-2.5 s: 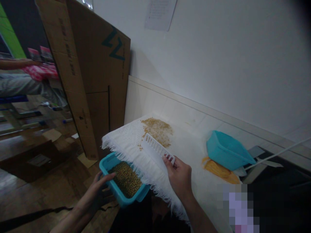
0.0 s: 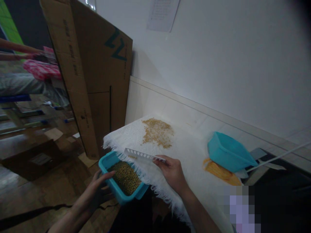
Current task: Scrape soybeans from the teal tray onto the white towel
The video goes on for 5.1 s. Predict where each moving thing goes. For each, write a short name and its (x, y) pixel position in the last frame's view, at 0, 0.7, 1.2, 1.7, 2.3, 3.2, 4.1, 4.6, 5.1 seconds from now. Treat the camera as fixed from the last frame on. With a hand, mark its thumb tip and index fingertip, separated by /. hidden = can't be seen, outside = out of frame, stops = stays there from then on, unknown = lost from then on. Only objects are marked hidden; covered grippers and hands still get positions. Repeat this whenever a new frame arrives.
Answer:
white slotted plastic scraper: (144, 157) (158, 139) (154, 140) (150, 144) (148, 150) (150, 167) (171, 156) (171, 153) (184, 155)
right hand: (154, 160)/(150, 159) (164, 143)/(162, 146) (159, 142)/(158, 147) (157, 146)/(155, 150) (155, 153)/(154, 153) (156, 169)/(149, 165) (179, 156)/(178, 158) (178, 152)/(177, 155) (190, 154)/(190, 157)

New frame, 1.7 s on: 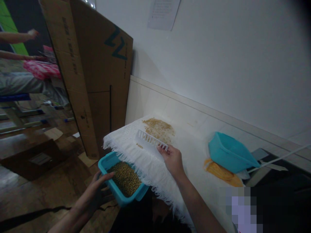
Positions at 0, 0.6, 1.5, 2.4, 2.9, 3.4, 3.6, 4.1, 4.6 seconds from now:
white slotted plastic scraper: (151, 144) (149, 151) (152, 169) (173, 157) (173, 154) (186, 156) (188, 155) (171, 151) (183, 153)
teal tray with soybeans: (124, 179) (123, 178) (124, 179) (128, 183) stops
left hand: (116, 171)/(111, 168) (115, 171)/(110, 168) (116, 171)/(110, 167) (122, 175)/(114, 171) unknown
right hand: (158, 147)/(157, 151) (157, 154)/(155, 154) (158, 170)/(151, 166) (181, 157)/(180, 159) (180, 153)/(178, 156) (192, 154)/(191, 158) (195, 155)/(196, 158) (177, 151)/(176, 153) (190, 152)/(189, 156)

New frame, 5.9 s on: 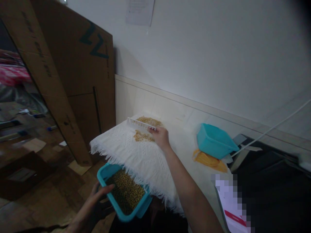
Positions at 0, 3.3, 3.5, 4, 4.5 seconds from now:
white slotted plastic scraper: (141, 127) (162, 141) (160, 141) (158, 142) (154, 146)
right hand: (147, 129)/(148, 132) (168, 147)/(166, 146) (167, 148)/(165, 147) (166, 148)/(164, 147) (162, 152)/(159, 150)

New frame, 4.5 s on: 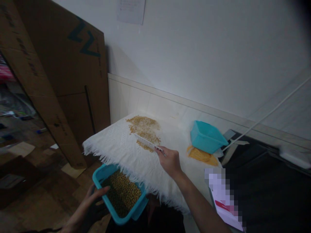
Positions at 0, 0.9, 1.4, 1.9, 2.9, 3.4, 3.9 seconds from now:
white slotted plastic scraper: (148, 144) (150, 144) (157, 139) (151, 144) (146, 141) (147, 144) (135, 142)
right hand: (156, 149)/(153, 148) (159, 147)/(156, 145) (164, 143)/(162, 143) (160, 148)/(156, 147) (154, 142)/(150, 142) (156, 145)/(153, 144) (140, 143)/(140, 143)

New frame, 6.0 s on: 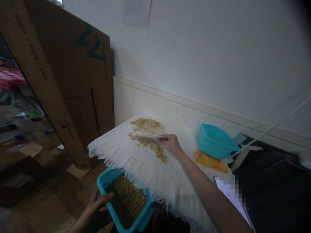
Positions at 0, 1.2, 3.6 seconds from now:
white slotted plastic scraper: (150, 137) (140, 139) (158, 144)
right hand: (156, 138)/(156, 139) (149, 138)/(146, 137) (162, 153)/(158, 155)

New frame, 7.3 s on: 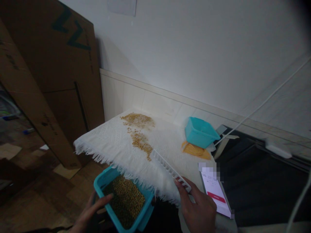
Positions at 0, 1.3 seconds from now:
white slotted plastic scraper: (168, 170) (160, 181)
right hand: (180, 184)/(175, 180) (174, 187)/(169, 185)

